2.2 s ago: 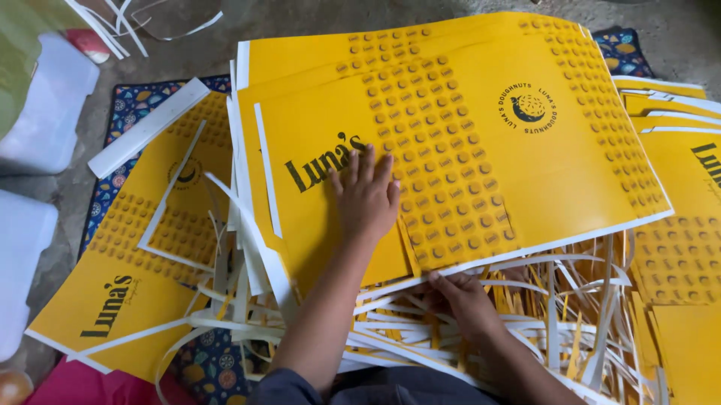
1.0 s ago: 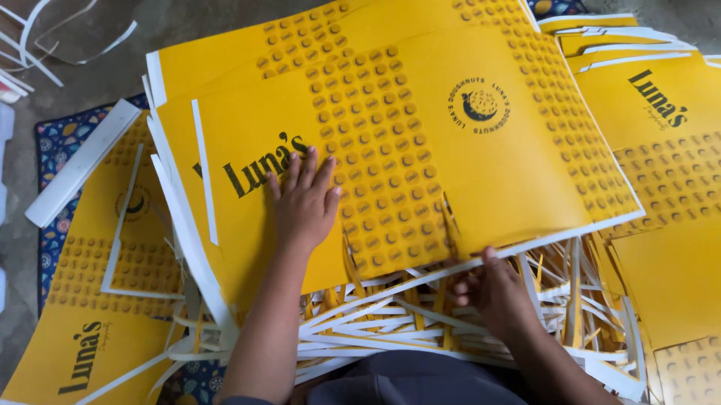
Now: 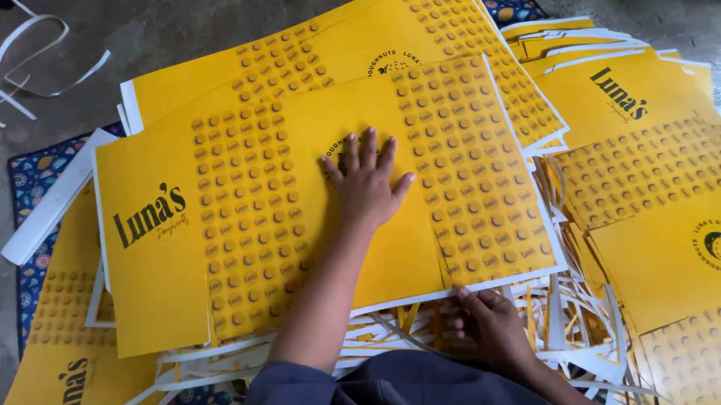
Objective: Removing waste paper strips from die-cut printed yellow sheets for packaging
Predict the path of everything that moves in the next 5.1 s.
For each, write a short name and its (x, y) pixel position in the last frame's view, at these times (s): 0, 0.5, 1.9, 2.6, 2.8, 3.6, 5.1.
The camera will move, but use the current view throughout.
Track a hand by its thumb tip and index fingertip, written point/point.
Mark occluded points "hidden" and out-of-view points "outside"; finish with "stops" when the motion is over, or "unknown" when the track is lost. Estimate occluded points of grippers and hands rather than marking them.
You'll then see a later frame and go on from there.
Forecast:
yellow Luna's printed sheet: (310, 202) (297, 203) (296, 217) stops
white paper edge strip: (462, 290) (497, 297) (538, 359) (549, 358) (543, 341) (549, 294) hidden
left hand: (412, 173)/(391, 138) (402, 188)/(387, 147) (414, 226)/(410, 189) (415, 232)/(412, 194) (414, 233)/(411, 196) (413, 234)/(412, 195) (414, 225)/(410, 186)
right hand: (461, 289)/(453, 302) (507, 288)/(491, 305) (532, 320)/(528, 336) (543, 324)/(558, 344) (536, 282)/(530, 292) (536, 233)/(536, 243) (528, 273)/(516, 252)

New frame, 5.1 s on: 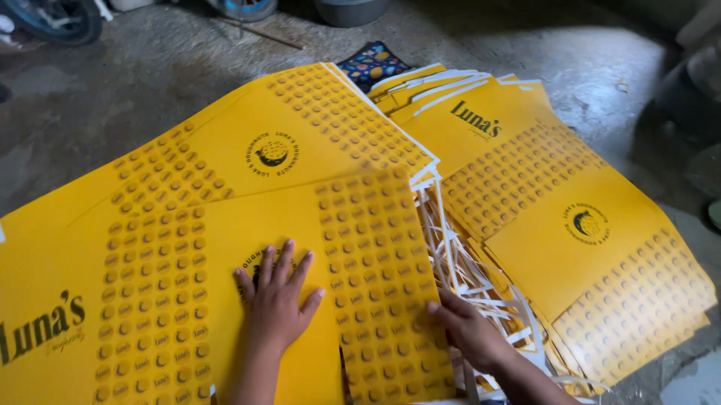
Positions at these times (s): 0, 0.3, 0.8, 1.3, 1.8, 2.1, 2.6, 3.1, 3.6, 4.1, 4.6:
yellow Luna's printed sheet: (220, 309) (260, 269) (462, 197) (522, 207) (520, 190) stops
yellow Luna's printed sheet: (220, 169) (220, 169) (220, 169) (220, 169) (220, 169) (220, 169) (220, 169) (243, 209) (203, 188) (237, 198) (217, 180)
white paper edge strip: hidden hidden hidden hidden hidden hidden (302, 295) (293, 299) (203, 269) (263, 287) (228, 260)
left hand: (321, 288)/(309, 252) (364, 270)/(356, 230) (421, 281)/(426, 241) (408, 279)/(410, 242) (330, 285)/(319, 251) (285, 324)/(261, 288) (234, 380)/(203, 340) (217, 385)/(198, 342) (106, 357)/(106, 350) outside outside/(109, 401)
right hand: (431, 304)/(420, 285) (484, 301)/(482, 305) (633, 333)/(628, 333) (640, 356)/(680, 362) (538, 281)/(552, 260) (531, 281)/(551, 258) (372, 273)/(357, 245) (297, 301)/(282, 288) (247, 234)/(235, 237) (309, 232)/(297, 232) (279, 191)/(269, 195)

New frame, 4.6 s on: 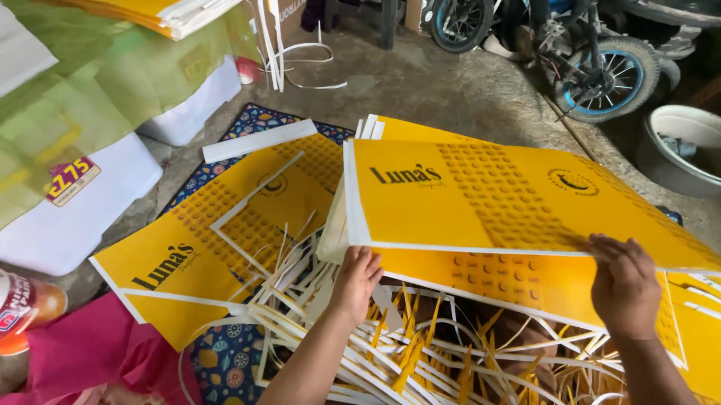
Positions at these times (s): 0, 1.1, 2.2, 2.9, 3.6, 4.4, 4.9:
yellow Luna's printed sheet: (518, 197) (530, 254) (534, 254) (535, 254) (542, 249) (539, 253) (528, 247)
white paper edge strip: (513, 252) (390, 330) (382, 339) (491, 360) (482, 345) (470, 343) (497, 350)
left hand: (366, 250)/(373, 249) (379, 255)/(380, 241) (348, 259)/(340, 254) (370, 284)/(367, 288) (387, 323)/(355, 309) (381, 344)/(354, 307) (451, 276)/(448, 244)
right hand: (604, 250)/(592, 246) (483, 263)/(477, 234) (474, 256)/(471, 228) (472, 245)/(475, 222) (470, 234)/(476, 215) (484, 227)/(488, 210) (501, 358)/(480, 360)

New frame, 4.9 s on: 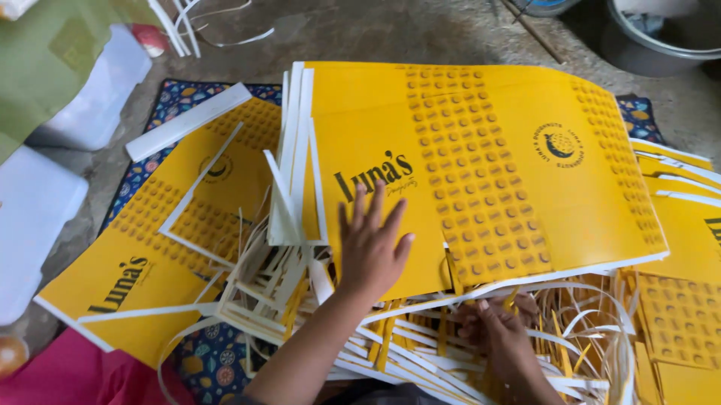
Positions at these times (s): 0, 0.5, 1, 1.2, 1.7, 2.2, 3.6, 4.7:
yellow Luna's printed sheet: (496, 180) (507, 189) (480, 199) (478, 198) (479, 191) (436, 210) (419, 191) (411, 193)
white paper edge strip: (479, 292) (491, 295) (507, 299) (499, 300) (498, 316) (561, 336) (564, 375) (559, 400)
left hand: (412, 236)/(403, 202) (438, 229)/(433, 199) (379, 217)/(382, 204) (420, 208)/(419, 182) (477, 194)/(464, 157) (427, 213)/(422, 175) (490, 217)/(488, 174) (479, 228)/(484, 187)
right hand: (483, 302)/(463, 307) (478, 300)/(476, 311) (510, 301)/(505, 307) (496, 298)/(485, 300) (492, 312)/(489, 323) (576, 338)/(562, 345) (603, 373)/(590, 383) (562, 401)/outside

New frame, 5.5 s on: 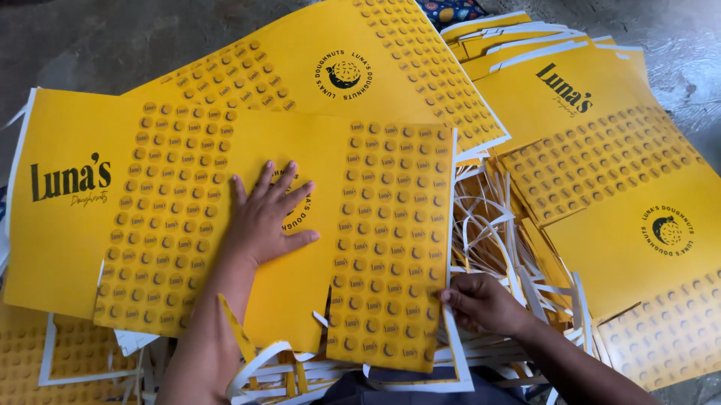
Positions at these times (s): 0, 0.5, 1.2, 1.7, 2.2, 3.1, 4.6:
yellow Luna's printed sheet: (231, 225) (230, 221) (234, 222) (231, 224) (230, 224) (254, 191) (706, 204)
white paper edge strip: (456, 343) (451, 331) (452, 308) (479, 270) (459, 264) (429, 341) hidden
left hand: (318, 233)/(311, 186) (316, 234)/(313, 186) (317, 239)/(316, 192) (317, 241)/(315, 191) (317, 242)/(315, 193) (334, 154)/(305, 122) (517, 268)/(541, 252)
right hand: (444, 291)/(452, 308) (445, 253)/(441, 270) (452, 245)/(455, 261) (468, 202)/(469, 215) (455, 163)/(458, 172) (447, 335)/(430, 304) (656, 365)/(662, 366)

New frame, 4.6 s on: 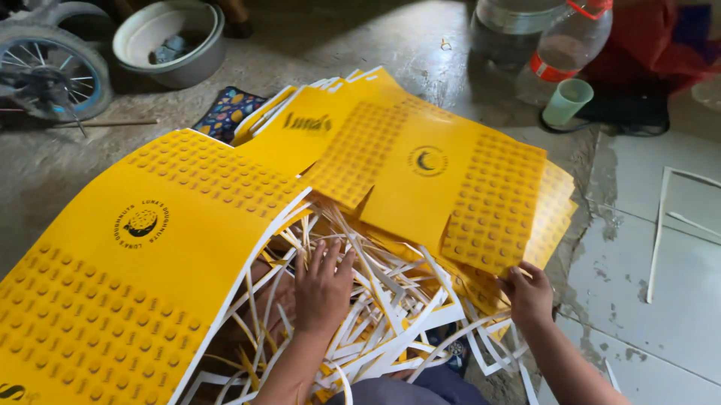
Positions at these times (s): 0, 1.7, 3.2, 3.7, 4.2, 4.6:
yellow Luna's printed sheet: (394, 163) (268, 239) hidden hidden hidden hidden
yellow Luna's printed sheet: (113, 264) (135, 295) (146, 270) (171, 248) (175, 269) (176, 261)
left hand: (351, 273)/(353, 252) outside outside outside outside outside

